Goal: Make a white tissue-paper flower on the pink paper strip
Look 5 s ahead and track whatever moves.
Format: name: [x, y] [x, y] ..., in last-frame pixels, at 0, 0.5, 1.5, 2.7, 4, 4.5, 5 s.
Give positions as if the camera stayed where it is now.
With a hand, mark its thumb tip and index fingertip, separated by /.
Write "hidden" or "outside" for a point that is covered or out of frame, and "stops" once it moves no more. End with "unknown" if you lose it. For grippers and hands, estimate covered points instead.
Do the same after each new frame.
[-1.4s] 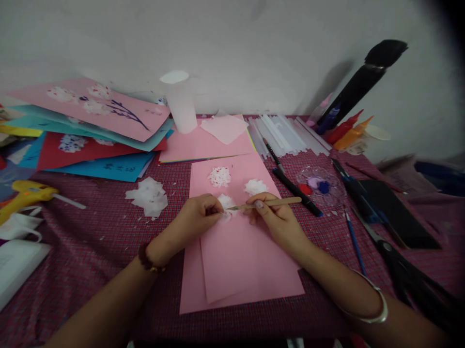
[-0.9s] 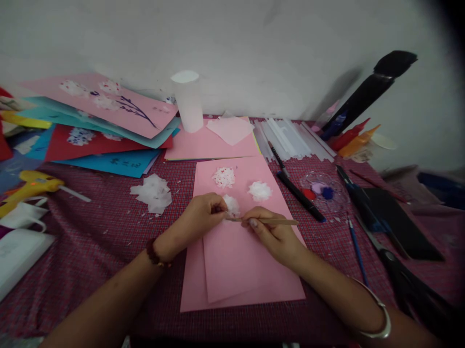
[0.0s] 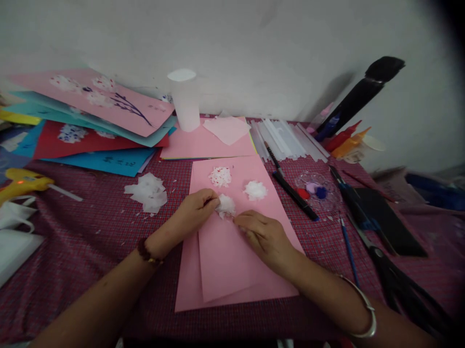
wooden craft stick tool: [254, 232] [251, 236] [272, 205] [271, 202] [270, 207] [265, 201] [264, 200]
small white tissue square: hidden hidden hidden hidden [203, 194] [212, 206] [231, 212]
left hand: [218, 202]/[215, 210] [214, 212]/[216, 207] [210, 211]/[217, 205] [148, 180]/[153, 178] [205, 194]/[209, 178] [209, 200]/[216, 192] [224, 219]/[241, 209]
right hand: [243, 227]/[230, 228] [242, 231]/[229, 230] [261, 200]/[257, 208] [264, 199]/[258, 207] [256, 205]/[253, 213] [254, 200]/[249, 205] [254, 198]/[250, 205]

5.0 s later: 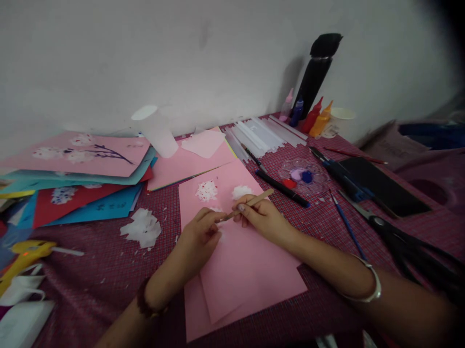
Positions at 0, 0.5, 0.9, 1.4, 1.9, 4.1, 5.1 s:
wooden craft stick tool: [248, 205] [252, 206] [249, 209] [249, 213] [249, 217] hidden [245, 220]
left hand: [217, 233]/[230, 219] [216, 227]/[224, 213] [212, 226]/[224, 213] [205, 214]/[214, 207] [208, 230]/[212, 217] [95, 202]/[110, 201] [111, 221]/[107, 231]
right hand: [237, 206]/[236, 213] [241, 207]/[240, 215] [238, 211]/[237, 218] [238, 216]/[233, 224] [238, 218]/[232, 224] unknown

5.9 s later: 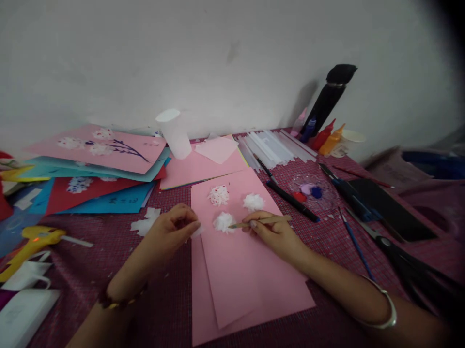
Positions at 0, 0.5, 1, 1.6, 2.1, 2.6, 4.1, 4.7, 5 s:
wooden craft stick tool: [260, 222] [259, 227] [258, 224] [259, 229] [263, 223] [263, 224] [261, 233] [258, 244] [257, 249]
small white tissue square: [198, 231] [209, 237] [223, 236] [224, 236] [221, 235] [221, 235] hidden hidden hidden
small white tissue square: hidden hidden hidden hidden hidden [196, 243] [225, 236] stops
left hand: [200, 224]/[196, 232] [206, 239]/[212, 229] [219, 244]/[220, 244] [218, 241]/[219, 240] [198, 232]/[210, 225] [193, 240]/[189, 246] [218, 233]/[219, 238] [207, 229]/[216, 229] [208, 229]/[216, 229]
right hand: [251, 221]/[244, 226] [250, 226]/[245, 234] [249, 225]/[243, 231] [250, 229]/[245, 239] [253, 222]/[249, 229] [254, 222]/[250, 229] [252, 234]/[245, 241] [248, 244]/[239, 246] [246, 247]/[235, 249]

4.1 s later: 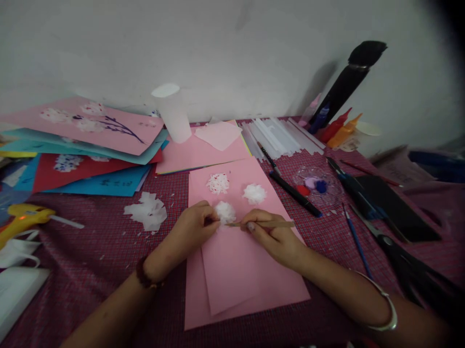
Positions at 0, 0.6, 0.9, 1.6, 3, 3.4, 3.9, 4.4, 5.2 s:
wooden craft stick tool: [260, 224] [256, 236] [255, 241] [258, 224] [268, 215] [267, 211] [272, 215] [264, 221] [258, 239]
small white tissue square: hidden hidden hidden [193, 238] [203, 225] [226, 226] [230, 222] [229, 224] [227, 220]
left hand: [215, 221]/[215, 227] [204, 217]/[213, 217] [205, 217]/[213, 218] [190, 240]/[198, 232] [202, 222]/[198, 224] [223, 223]/[224, 227] [224, 220]/[224, 225] [225, 219]/[227, 223] [213, 201]/[222, 198]
right hand: [251, 225]/[243, 232] [246, 235]/[236, 237] [244, 238]/[232, 239] [249, 224]/[240, 231] [255, 214]/[249, 223] [256, 209]/[249, 216] [259, 214]/[253, 222] [254, 220]/[245, 228] [245, 237]/[237, 243]

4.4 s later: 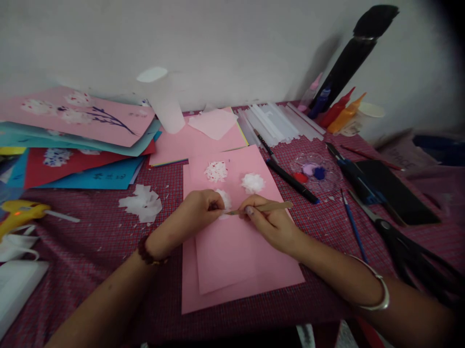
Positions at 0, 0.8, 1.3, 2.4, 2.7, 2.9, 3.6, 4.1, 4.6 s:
wooden craft stick tool: [259, 209] [252, 227] [260, 213] [272, 201] [263, 201] [264, 200] [260, 207] [261, 202] [256, 213]
small white tissue square: hidden hidden hidden hidden hidden hidden [214, 206] [221, 212] [222, 211]
left hand: [220, 209]/[222, 213] [208, 192]/[218, 188] [208, 194]/[217, 189] [208, 196]/[218, 190] [130, 186]/[142, 180] [135, 190]/[140, 188] [210, 203]/[209, 206] [217, 213]/[217, 216] [219, 209]/[217, 212]
right hand: [249, 209]/[240, 216] [240, 226]/[232, 231] [248, 211]/[240, 215] [260, 202]/[252, 206] [251, 198]/[246, 208] [252, 198]/[246, 209] [247, 205]/[239, 213] [251, 202]/[242, 207] [245, 214]/[235, 219]

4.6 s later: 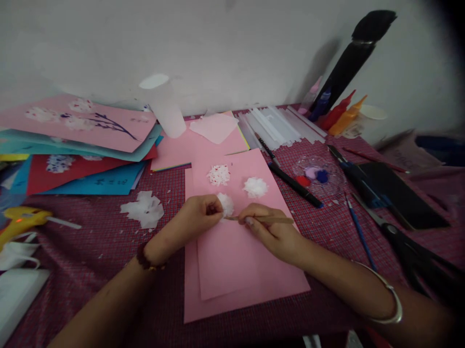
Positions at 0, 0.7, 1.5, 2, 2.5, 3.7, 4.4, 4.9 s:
wooden craft stick tool: [259, 218] [252, 237] [267, 215] [262, 215] [260, 217] [258, 222] [250, 243] [251, 245]
small white tissue square: hidden hidden hidden [143, 197] hidden [221, 220] [218, 218] [218, 217]
left hand: [221, 214]/[220, 217] [219, 209]/[217, 214] [113, 190]/[116, 189] [142, 199]/[143, 197] unknown
right hand: [248, 220]/[238, 224] [246, 232]/[234, 236] [252, 218]/[242, 224] [248, 217]/[241, 227] [245, 217]/[238, 226] [246, 222]/[236, 225] [246, 240]/[231, 242] [247, 241]/[233, 242]

